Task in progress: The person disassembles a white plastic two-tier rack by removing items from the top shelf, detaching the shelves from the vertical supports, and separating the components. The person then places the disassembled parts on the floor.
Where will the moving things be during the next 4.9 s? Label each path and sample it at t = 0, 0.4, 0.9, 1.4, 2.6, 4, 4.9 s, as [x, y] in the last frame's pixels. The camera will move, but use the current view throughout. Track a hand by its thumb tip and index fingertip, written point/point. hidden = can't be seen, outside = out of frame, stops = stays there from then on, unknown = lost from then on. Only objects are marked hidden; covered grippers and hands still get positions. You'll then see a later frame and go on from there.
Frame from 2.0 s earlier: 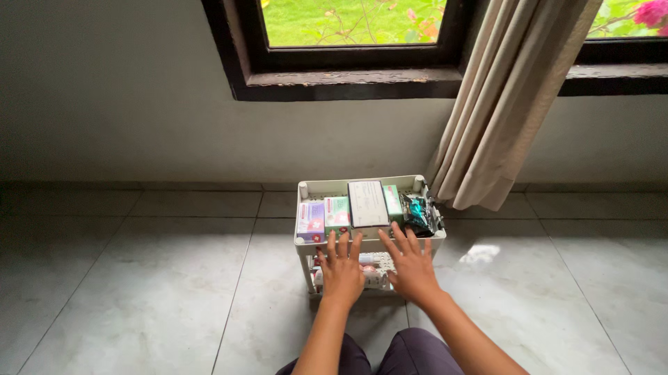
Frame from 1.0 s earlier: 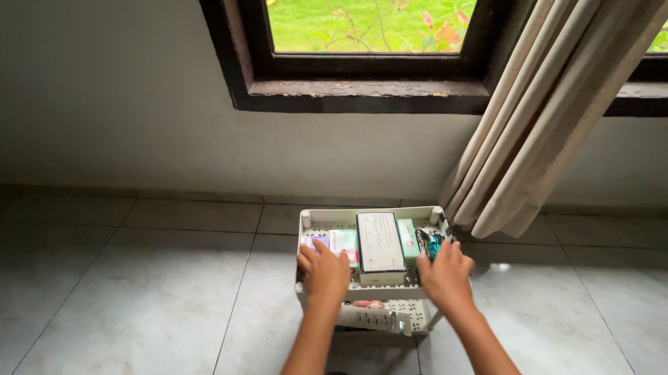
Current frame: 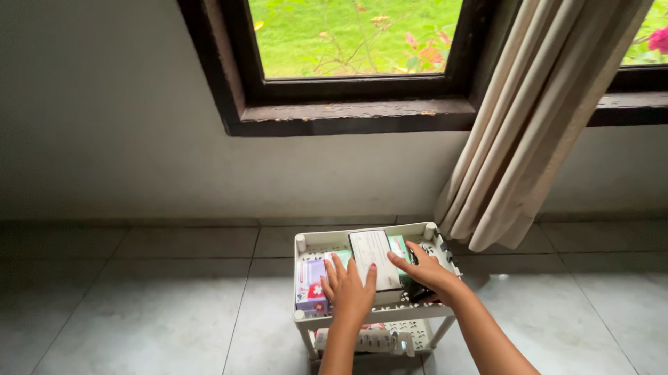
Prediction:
white box with dark blue edges: [374, 262] [432, 218] [609, 350] [519, 337] [524, 346] stops
green soap box: [398, 250] [497, 303] outside [545, 347] [577, 365] stops
black and teal packet: [420, 281] [447, 270] outside outside outside stops
purple soap box: [311, 285] [311, 285] [311, 285] hidden [323, 285] [548, 361] [541, 359]
green soap box: [336, 261] [336, 261] [336, 261] [336, 261] [348, 272] [526, 356] hidden
left hand: [375, 266]/[351, 257] [444, 251]/[428, 214] [609, 369]/[599, 328] outside/[533, 339] [319, 312]/[324, 262] [389, 337]/[391, 321] [337, 327]/[333, 313]
right hand: [394, 257]/[414, 246] [448, 250]/[448, 233] outside/[635, 364] [543, 369]/[579, 347] [341, 273]/[343, 280] [506, 359]/[539, 354] [380, 330]/[377, 311]

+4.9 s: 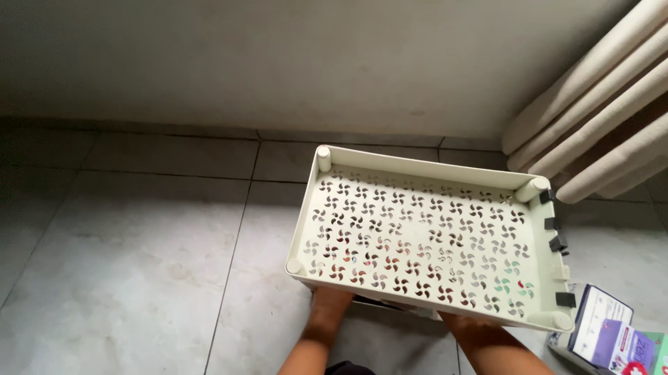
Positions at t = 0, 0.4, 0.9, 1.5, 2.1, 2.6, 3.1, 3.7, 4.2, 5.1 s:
bunch of packaged toiletries: hidden hidden hidden [404, 306] outside [648, 337] [652, 329] stops
bunch of blue and red packets: hidden hidden hidden [373, 274] [373, 274] [373, 274] [377, 284] hidden hidden [398, 322]
left hand: [359, 278]/[355, 259] [361, 272]/[353, 257] [357, 261]/[348, 254] [356, 309]/[381, 299] outside [510, 331]/[508, 325] [363, 276]/[352, 272] [363, 269]/[355, 260] [357, 276]/[350, 266] [386, 284]/[386, 276]
right hand: [413, 288]/[412, 263] [405, 293]/[402, 268] [397, 298]/[394, 270] outside/[461, 331] outside outside [399, 297]/[400, 272] [387, 285]/[392, 259] [379, 280]/[384, 257] [410, 306]/[417, 281]

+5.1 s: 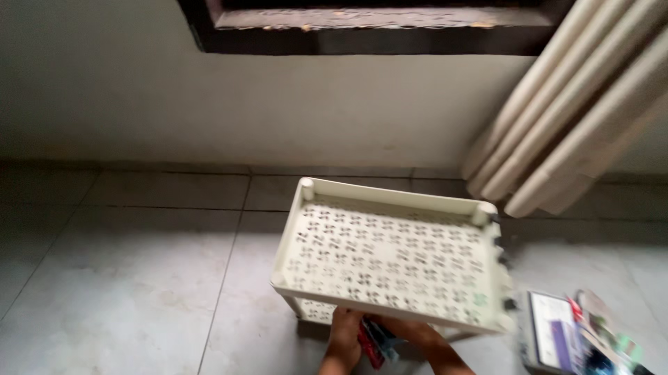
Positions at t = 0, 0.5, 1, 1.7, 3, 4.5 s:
white plastic two-tier rack: [388, 260] [388, 260] [388, 260] [389, 280] [345, 262] [349, 251]
bunch of blue and red packets: [376, 342] outside outside outside stops
bunch of small plastic hooks: [502, 260] [502, 260] [502, 260] [502, 260] [467, 287] [526, 295]
left hand: [360, 302]/[361, 296] [529, 368]/[529, 361] outside [564, 347]/[536, 307] outside/[438, 299] [458, 372]/[447, 308]
right hand: [383, 321]/[389, 299] outside/[542, 372] outside [544, 286]/[530, 279] [458, 308]/[461, 347] [521, 262]/[514, 271]

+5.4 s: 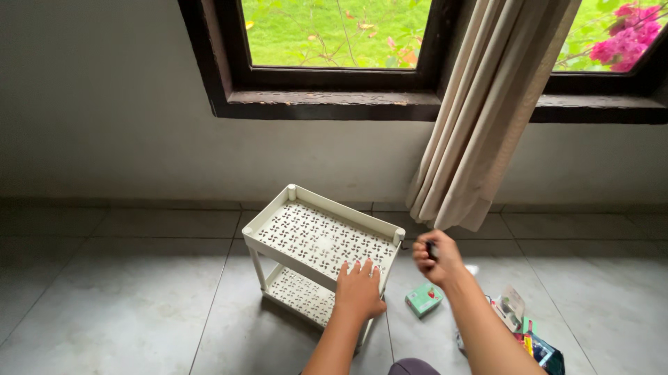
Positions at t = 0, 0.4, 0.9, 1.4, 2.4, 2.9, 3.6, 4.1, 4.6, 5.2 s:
white plastic two-tier rack: [322, 258] [324, 255] [356, 250] [399, 241] [399, 241] [409, 249] [358, 281] [377, 290] [380, 298] [376, 297]
bunch of small plastic hooks: [431, 250] [405, 254] [390, 192] [293, 251] [216, 326] [223, 352] stops
left hand: [377, 301]/[374, 265] [379, 300]/[374, 264] [405, 298]/[408, 272] [290, 278]/[290, 270] [202, 319]/[206, 314] [287, 267]/[287, 255] [333, 232]/[335, 227] [381, 234]/[382, 233] [392, 246]/[401, 255] [367, 250]/[378, 259]
right hand: [421, 232]/[424, 238] [401, 224]/[398, 249] [384, 192]/[387, 206] [289, 234]/[288, 240] [240, 273]/[245, 257] [349, 238]/[345, 223] [341, 224]/[328, 197] [337, 216]/[365, 216] [334, 217]/[370, 222] [338, 203]/[353, 218]

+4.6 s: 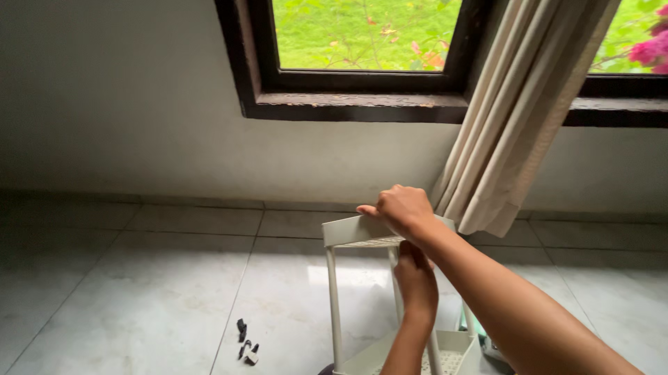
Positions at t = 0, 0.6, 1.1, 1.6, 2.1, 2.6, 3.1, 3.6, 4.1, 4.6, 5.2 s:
white plastic two-tier rack: [399, 300] [395, 299] [396, 299] [408, 279] [354, 289] [366, 289] [380, 276] [389, 274] [384, 281] [387, 291] [384, 294]
left hand: [416, 242]/[425, 252] [390, 246]/[401, 255] [375, 246]/[383, 265] [378, 265]/[380, 261] [301, 248]/[277, 239] [346, 233]/[347, 240] [370, 241]/[369, 245] [337, 262]/[330, 249] [298, 249]/[301, 251] [357, 242]/[358, 248] [351, 255]/[359, 266]
right hand: [358, 212]/[393, 218] [362, 199]/[376, 215] [369, 239]/[383, 225] [370, 212]/[356, 198] [377, 233]/[379, 219] [371, 229]/[342, 187] [365, 213]/[374, 185] [391, 227]/[396, 199] [433, 220]/[424, 191] [355, 238]/[356, 218] [356, 265]/[359, 246]

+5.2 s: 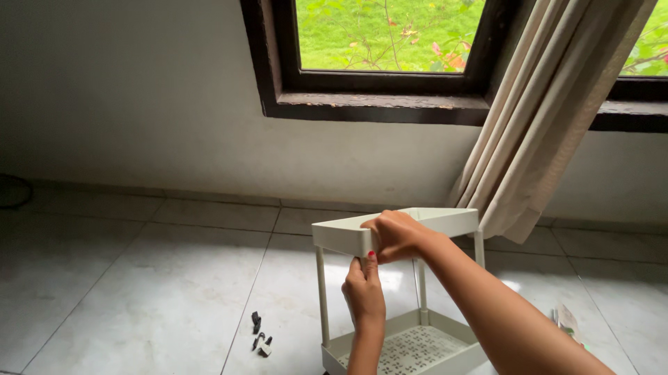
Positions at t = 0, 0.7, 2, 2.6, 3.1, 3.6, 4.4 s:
white plastic two-tier rack: [399, 294] [399, 293] [361, 286] [363, 284] [377, 289] [369, 288] [378, 293]
left hand: [369, 252]/[378, 264] [373, 256]/[378, 260] [421, 251]/[426, 250] [428, 248]/[429, 246] [425, 241]/[417, 214] [394, 238]/[422, 214] [329, 250]/[310, 204]
right hand: [375, 262]/[378, 244] [383, 263]/[375, 246] [361, 235]/[383, 210] [366, 229]/[386, 200] [413, 247]/[409, 250] [396, 239]/[401, 251] [408, 242]/[413, 254]

